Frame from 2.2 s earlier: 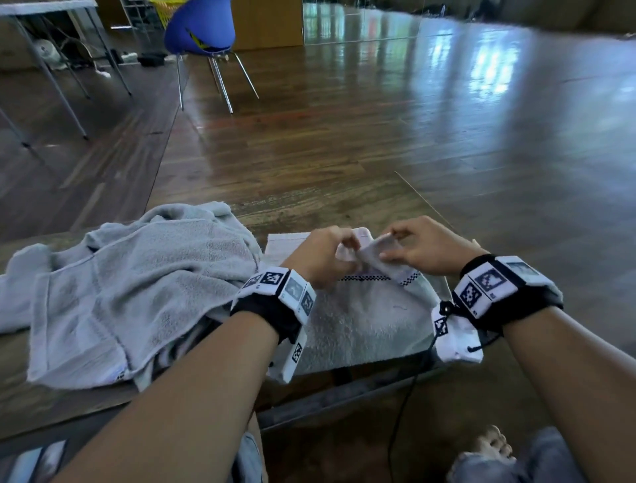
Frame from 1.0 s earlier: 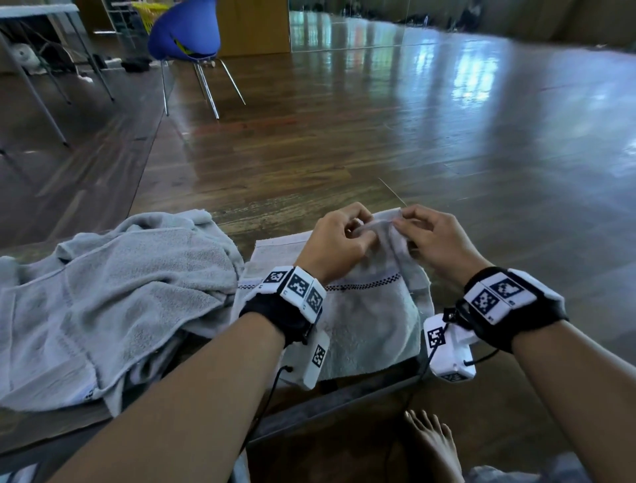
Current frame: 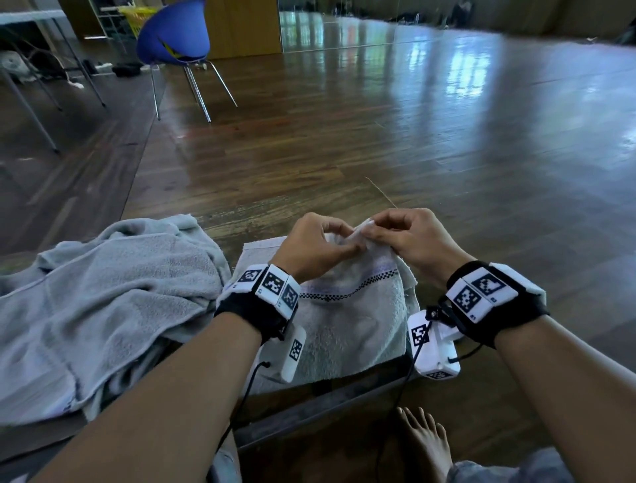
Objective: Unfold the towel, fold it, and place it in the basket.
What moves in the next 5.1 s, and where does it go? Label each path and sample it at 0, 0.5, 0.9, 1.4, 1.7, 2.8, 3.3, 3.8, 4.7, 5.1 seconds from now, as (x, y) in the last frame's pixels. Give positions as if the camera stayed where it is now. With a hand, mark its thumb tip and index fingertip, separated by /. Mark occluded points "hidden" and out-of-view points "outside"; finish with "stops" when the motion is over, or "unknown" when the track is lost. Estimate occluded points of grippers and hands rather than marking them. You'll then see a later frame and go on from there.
light grey towel with checkered stripe: (340, 309) (327, 299) (321, 299) (321, 305) (316, 265) (338, 290) (339, 281) (333, 258) (316, 250) (316, 250)
left hand: (365, 244)/(358, 247) (280, 246)/(274, 243) (257, 235)/(242, 248) (238, 255)/(233, 251) (226, 191)/(219, 201) (243, 268)/(231, 285) (264, 251)/(257, 256) (253, 228)/(250, 224) (239, 265)/(229, 272) (234, 265)/(224, 265)
right hand: (361, 229)/(361, 229) (402, 205)/(404, 204) (391, 209)/(393, 210) (392, 225)/(395, 230) (394, 176)/(396, 176) (411, 261)/(415, 269) (402, 247)/(405, 250) (404, 221)/(407, 217) (390, 257)/(400, 267) (400, 259)/(408, 259)

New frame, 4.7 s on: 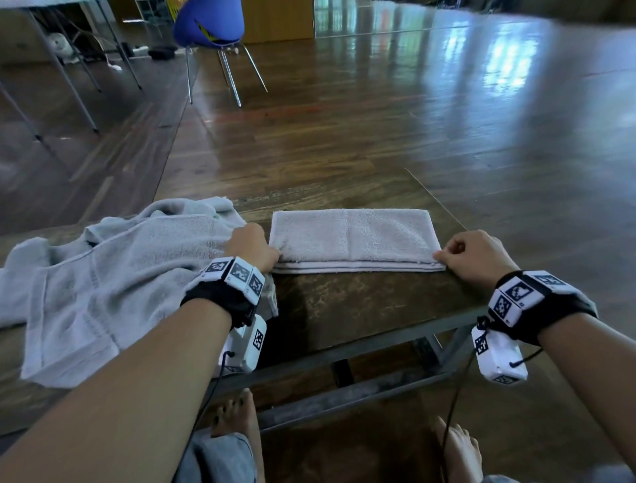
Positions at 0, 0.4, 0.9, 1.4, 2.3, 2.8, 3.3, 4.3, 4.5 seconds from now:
light grey towel with checkered stripe: (355, 240) (355, 241) (366, 268) (366, 265) (359, 268) (358, 268) (369, 267) (373, 280) (378, 278)
left hand: (275, 251)/(264, 257) (271, 250)/(261, 250) (332, 265)/(313, 274) (364, 283)/(356, 247) (335, 293)/(303, 238) (321, 265)/(303, 245) (308, 289)/(316, 276) (344, 256)/(321, 272) (346, 253)/(325, 269)
right hand: (433, 252)/(443, 264) (444, 255)/(454, 256) (407, 262)/(435, 276) (364, 288)/(356, 253) (387, 290)/(410, 239) (389, 270)/(406, 230) (401, 316)/(368, 273) (411, 261)/(415, 271) (408, 256)/(413, 266)

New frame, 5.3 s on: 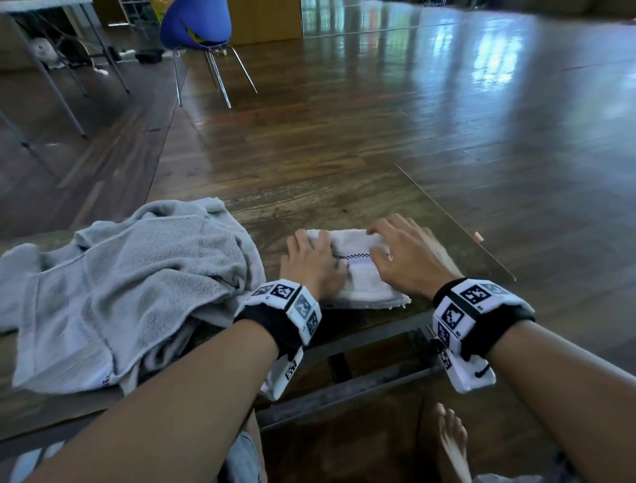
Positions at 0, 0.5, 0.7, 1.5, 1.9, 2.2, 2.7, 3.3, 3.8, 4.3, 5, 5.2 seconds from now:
light grey towel with checkered stripe: (358, 268) (354, 269) (354, 269) (359, 270) (357, 269) (359, 271) (300, 231) outside outside outside outside outside
left hand: (343, 259)/(328, 246) (347, 258)/(336, 234) (344, 258)/(331, 233) (342, 259)/(328, 234) (330, 256)/(305, 239) (339, 256)/(324, 261) (284, 216)/(267, 191) outside outside outside outside outside
right hand: (372, 246)/(371, 238) (356, 261)/(362, 235) (359, 259)/(369, 233) (375, 261)/(385, 235) (383, 259)/(398, 236) (378, 259)/(392, 239) (332, 204)/(326, 227) outside outside outside outside outside

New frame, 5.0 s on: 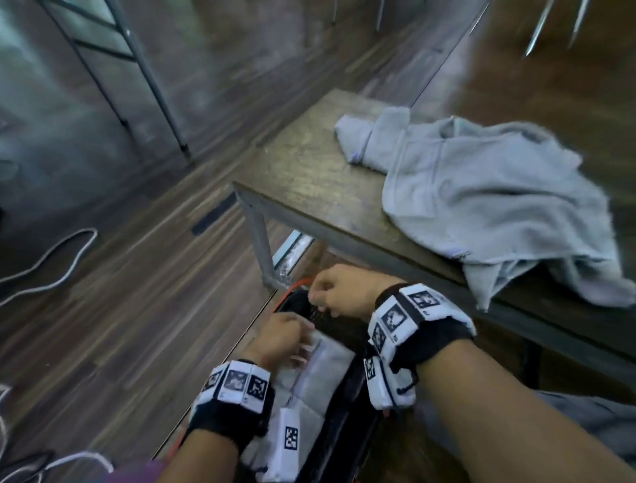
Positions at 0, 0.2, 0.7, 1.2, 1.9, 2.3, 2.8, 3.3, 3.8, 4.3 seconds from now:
light grey towel with checkered stripe: (492, 199) (492, 199) (492, 199) (527, 208) outside outside (592, 317) (621, 299) outside outside
left hand: (302, 329)/(314, 329) (379, 241)/(383, 248) (459, 208)/(452, 208) outside outside outside outside/(635, 245) outside outside outside
right hand: (309, 294)/(315, 305) (413, 168)/(411, 186) outside outside outside unknown

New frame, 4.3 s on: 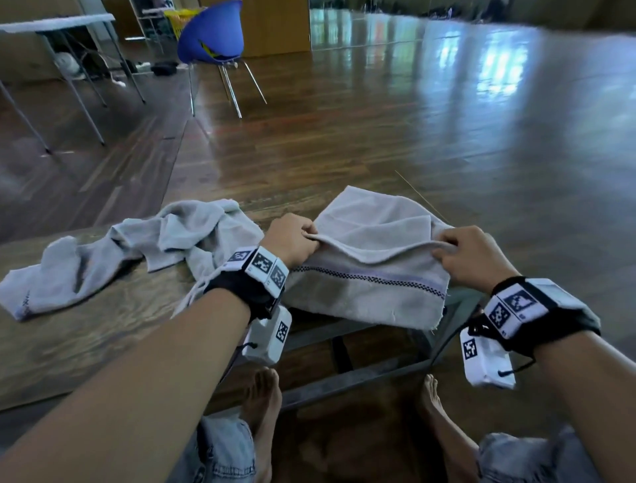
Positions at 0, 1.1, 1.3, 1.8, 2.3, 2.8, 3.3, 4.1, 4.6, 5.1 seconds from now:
light grey towel with checkered stripe: (370, 259) (347, 295) (323, 176) (306, 174) (320, 189) (338, 212) (349, 251) (346, 248) (356, 275) (351, 272)
left hand: (313, 242)/(319, 245) (327, 266)/(318, 271) (278, 165)/(283, 168) (253, 183)/(264, 175) (260, 214)/(269, 219) (280, 230)/(273, 241) (287, 252)/(267, 266) (282, 239)/(273, 249) (285, 250)/(274, 256) (292, 237)/(283, 242)
right hand: (441, 255)/(439, 264) (362, 259)/(363, 262) (360, 148)/(360, 148) (362, 161)/(359, 155) (394, 190)/(381, 186) (428, 219)/(422, 220) (432, 249)/(431, 256) (406, 228)/(405, 240) (416, 243)/(419, 255) (408, 224)/(408, 233)

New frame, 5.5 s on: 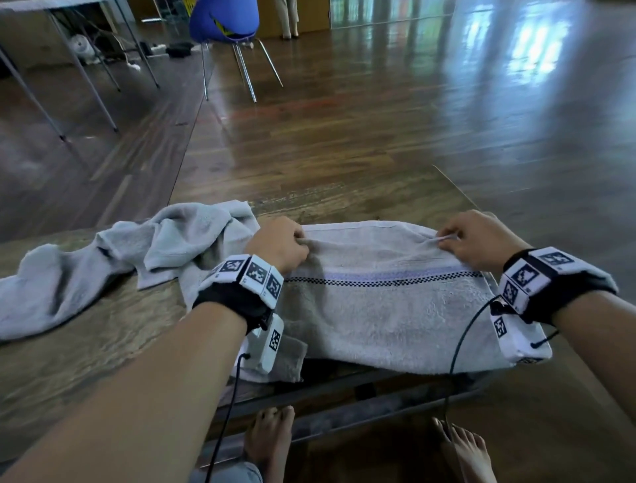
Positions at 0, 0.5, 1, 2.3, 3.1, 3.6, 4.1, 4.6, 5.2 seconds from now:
light grey towel with checkered stripe: (383, 297) (387, 311) (400, 304) (409, 304) (402, 292) (399, 296) (403, 300) (404, 301) (407, 296)
left hand: (300, 247)/(300, 251) (376, 215)/(372, 234) (389, 214)/(389, 216) (416, 228)/(413, 225) (319, 235)/(292, 250) (300, 243)/(298, 258) (311, 254)/(317, 249) (306, 251)/(321, 243) (309, 235)/(313, 232)
right hand: (437, 240)/(435, 245) (401, 249)/(385, 251) (412, 258)/(414, 243) (422, 227)/(432, 217) (505, 212)/(493, 205) (502, 223)/(491, 221) (504, 228)/(495, 226) (505, 233)/(496, 231) (510, 229)/(503, 225)

